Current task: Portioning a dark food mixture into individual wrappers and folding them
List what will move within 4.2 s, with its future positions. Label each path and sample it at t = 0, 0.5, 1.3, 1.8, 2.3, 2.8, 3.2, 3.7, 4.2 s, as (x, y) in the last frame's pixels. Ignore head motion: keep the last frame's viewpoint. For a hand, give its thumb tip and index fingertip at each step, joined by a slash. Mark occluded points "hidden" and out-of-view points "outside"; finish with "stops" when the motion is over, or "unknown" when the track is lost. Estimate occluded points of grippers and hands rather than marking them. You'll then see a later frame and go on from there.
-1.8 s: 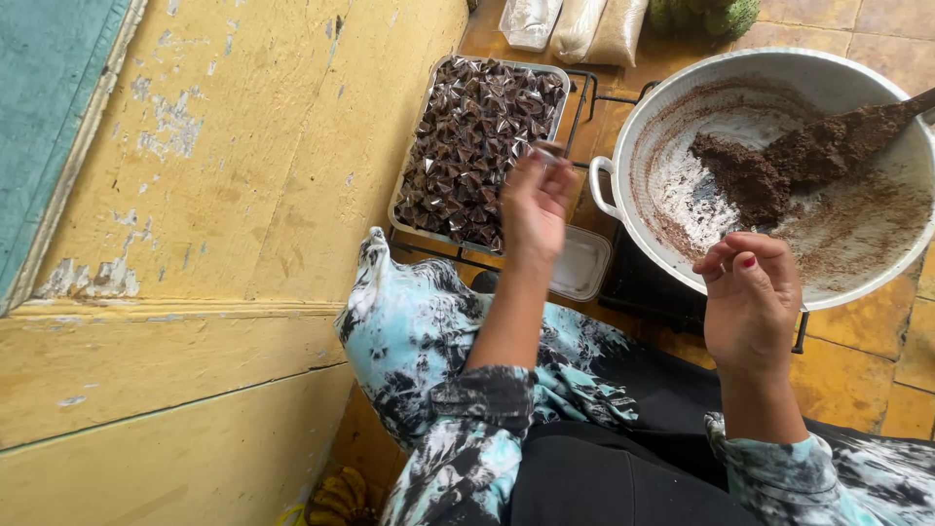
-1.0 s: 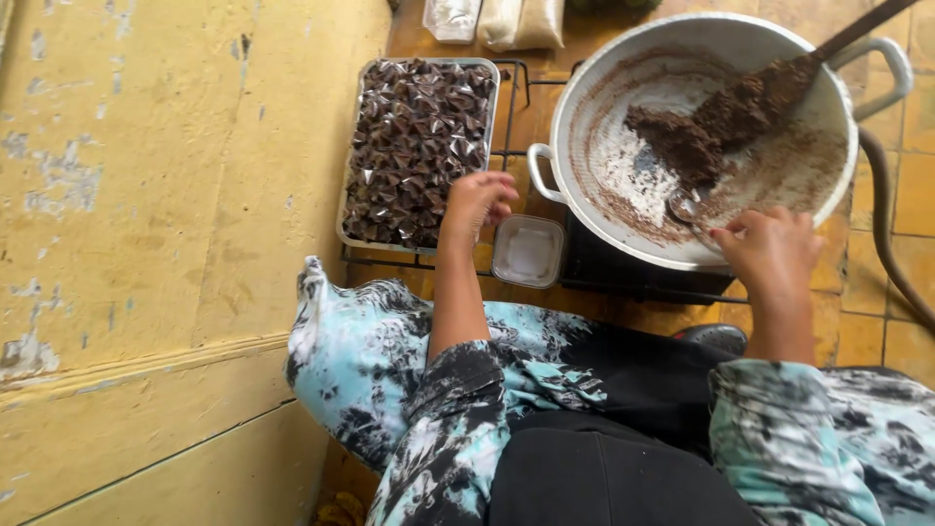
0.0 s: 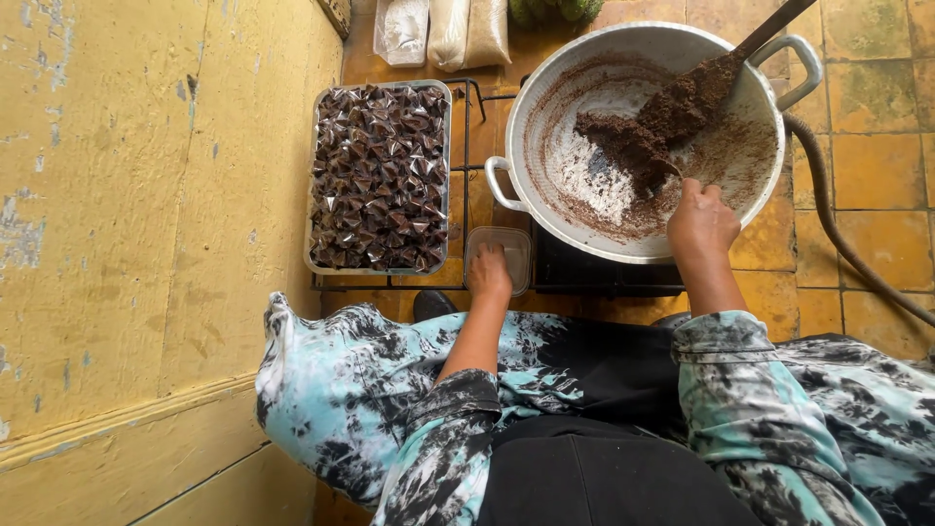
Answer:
metal spoon: (676, 174) (656, 185) (617, 206) (604, 202) (615, 184) (578, 198) (582, 202) (590, 210) (611, 205)
clear wrapper with dark mixture: hidden hidden hidden hidden (507, 235) (527, 201) (543, 195) (544, 198) (533, 195)
left hand: (494, 267)/(498, 255) (493, 266)/(495, 256) (503, 259)/(506, 257) (501, 259)/(508, 252) (498, 231)/(508, 216) (537, 213)/(524, 173) (549, 207)/(530, 164) (552, 206)/(531, 164) (531, 212)/(510, 166)
right hand: (695, 208)/(688, 195) (672, 217)/(666, 197) (632, 223)/(622, 211) (622, 214)/(611, 209) (633, 210)/(624, 190) (615, 224)/(598, 206) (611, 227)/(600, 206) (615, 231)/(601, 213) (633, 225)/(625, 210)

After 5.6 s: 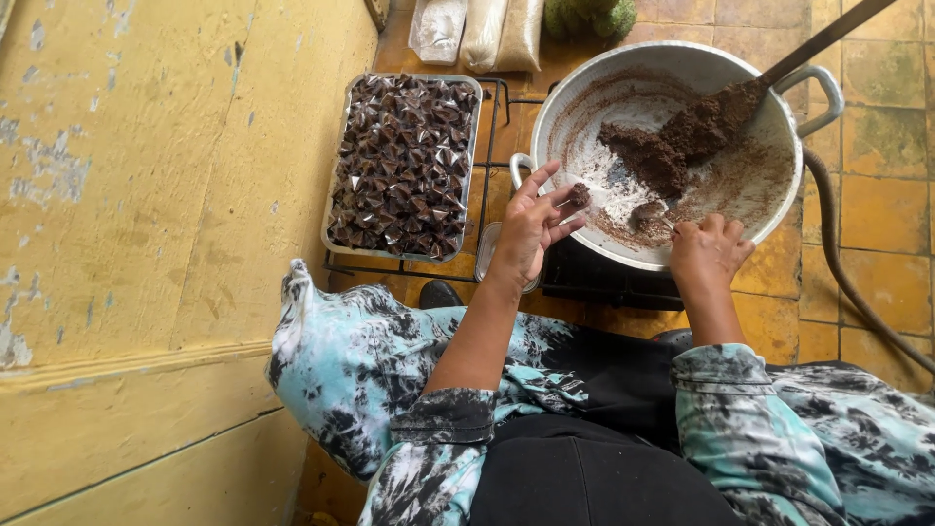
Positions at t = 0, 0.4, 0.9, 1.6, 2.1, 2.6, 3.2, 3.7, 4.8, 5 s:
metal spoon: (669, 226) (675, 198) stops
clear wrapper with dark mixture: (577, 197) (605, 221) (604, 231) (623, 231) (624, 219) (643, 230) (661, 253) (676, 270) (650, 256) (652, 255)
left hand: (555, 212)/(554, 166) (581, 233)/(588, 179) (587, 226)/(595, 187) (619, 245)/(625, 209) (623, 230)/(628, 202) (635, 236)/(643, 209) (650, 255)/(661, 232) (676, 280)/(690, 250) (640, 234)/(647, 232) (642, 233)/(643, 231)
right hand: (672, 239)/(677, 232) (632, 226)/(626, 210) (628, 236)/(615, 214) (649, 242)/(646, 203) (642, 240)/(651, 233) (664, 237)/(675, 234) (686, 250)/(678, 205) (706, 262)/(667, 208) (669, 241)/(664, 245) (671, 237)/(660, 241)

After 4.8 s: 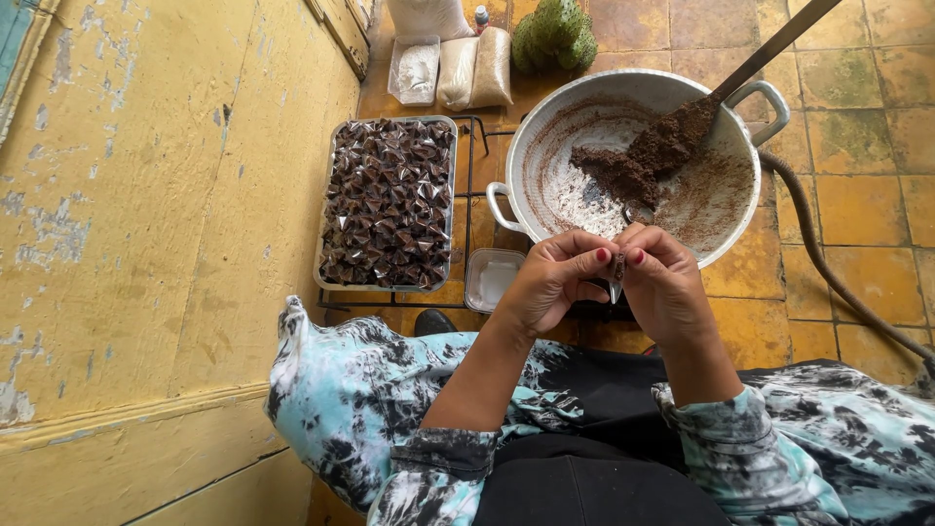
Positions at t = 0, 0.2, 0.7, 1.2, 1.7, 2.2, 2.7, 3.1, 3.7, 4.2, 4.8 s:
metal spoon: (630, 216) (630, 216) (630, 216) (630, 216) (630, 216) (630, 216) (630, 216) (630, 216) (630, 216) (630, 216) (657, 231)
clear wrapper with dark mixture: (617, 270) (619, 269) (612, 241) (619, 243) (629, 249) (634, 249) (625, 248) (639, 251) (627, 243) (412, 181) hidden
left hand: (604, 250)/(612, 248) (606, 249)/(608, 247) (597, 233)/(599, 225) (609, 237)/(611, 225) (617, 245)/(621, 231) (624, 245)/(627, 233) (604, 233)/(619, 230) (629, 249)/(629, 232) (618, 256)/(616, 241) (412, 193)/(407, 184) (471, 212)/(472, 205)
right hand: (632, 254)/(628, 259) (634, 251)/(626, 255) (623, 257)/(626, 230) (629, 249)/(632, 232) (645, 249)/(646, 240) (649, 245)/(648, 241) (650, 240)/(641, 236) (651, 248)/(647, 245) (638, 251)/(639, 250) (621, 240)/(624, 221) (672, 238)/(682, 238)

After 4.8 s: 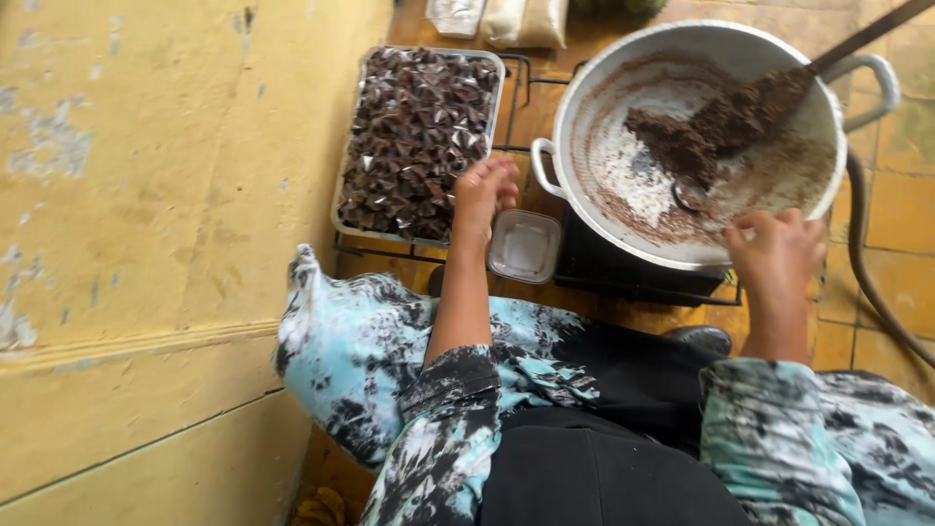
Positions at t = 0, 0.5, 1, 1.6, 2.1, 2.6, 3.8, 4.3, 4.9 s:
metal spoon: (710, 213) (699, 206) (721, 163) (698, 172) (689, 192) (691, 214) (625, 189) (629, 202) (647, 204)
left hand: (511, 168)/(513, 160) (520, 251)/(524, 229) (519, 246)/(520, 237) (522, 250)/(522, 249) (530, 249)/(533, 240) (530, 260)/(535, 253) (590, 202)/(583, 158) (586, 197)/(572, 150) (570, 207)/(563, 154)
right hand: (727, 224)/(736, 225) (739, 224)/(735, 222) (731, 207)/(728, 176) (718, 211)/(704, 184) (711, 217)/(697, 202) (717, 237)/(700, 221) (652, 221)/(651, 211) (646, 229)/(646, 218) (665, 225)/(669, 214)

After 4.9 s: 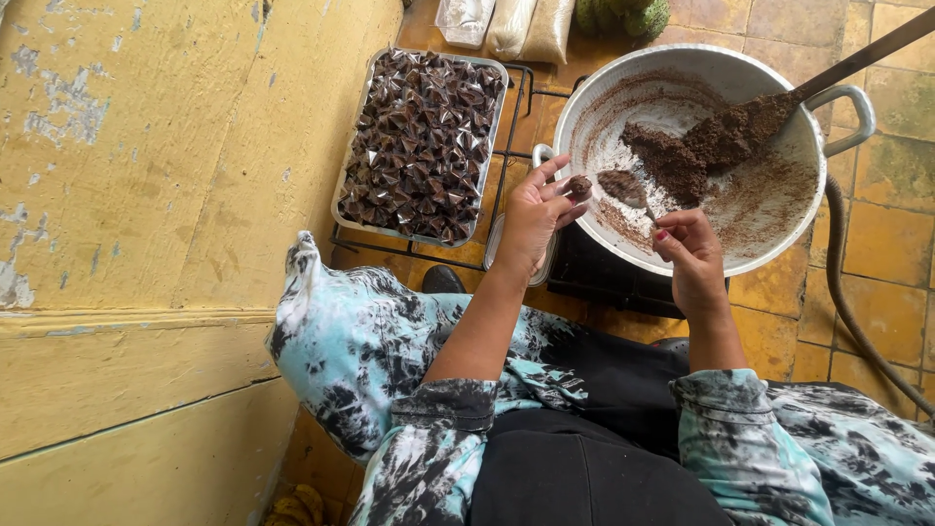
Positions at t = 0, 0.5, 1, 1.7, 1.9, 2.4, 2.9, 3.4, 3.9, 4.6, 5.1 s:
metal spoon: (644, 206) (643, 205) (677, 201) (765, 245) stops
clear wrapper with dark mixture: (577, 188) (591, 192) (590, 189) (615, 221) (623, 229) (625, 230) (642, 230) (645, 228) (664, 230) (683, 247) (682, 246)
left hand: (570, 208)/(565, 157) (584, 206)/(580, 158) (576, 201)/(569, 156) (600, 217)/(600, 199) (608, 216)/(609, 211) (607, 221)/(613, 211) (648, 240)/(652, 215) (653, 227)/(648, 211) (659, 228)/(660, 214) (673, 245)/(681, 234) (676, 241)/(678, 227)
right hand: (658, 231)/(663, 221) (656, 233)/(656, 221) (684, 228)/(687, 221) (631, 232)/(633, 221) (638, 240)/(641, 223) (642, 234)/(635, 213) (671, 235)/(672, 205) (661, 235)/(668, 231) (684, 233)/(695, 232) (716, 243)/(671, 208) (702, 234)/(700, 215)

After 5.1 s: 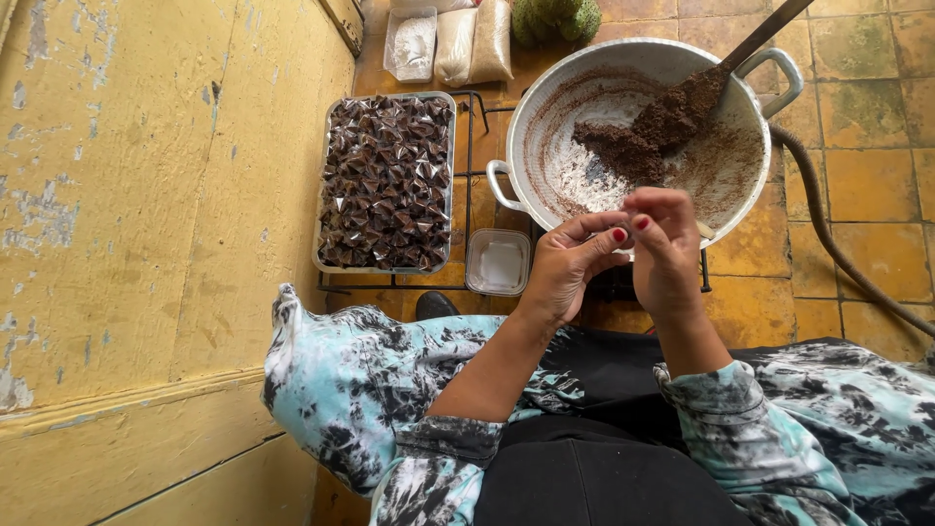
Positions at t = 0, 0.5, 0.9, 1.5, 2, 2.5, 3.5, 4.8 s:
clear wrapper with dark mixture: (628, 234) (616, 239) (622, 239) (612, 215) (619, 220) (624, 226) stops
left hand: (621, 230)/(623, 216) (603, 223)/(615, 214) (605, 221)/(610, 218) (599, 211)/(602, 198) (608, 215)/(610, 202) (613, 218)/(616, 209) (598, 213)/(588, 191) (611, 225)/(610, 211)
right hand: (641, 219)/(639, 201) (632, 222)/(626, 226) (637, 214)/(631, 220) (624, 222)/(623, 203) (635, 219)/(632, 206) (635, 221)/(635, 214) stops

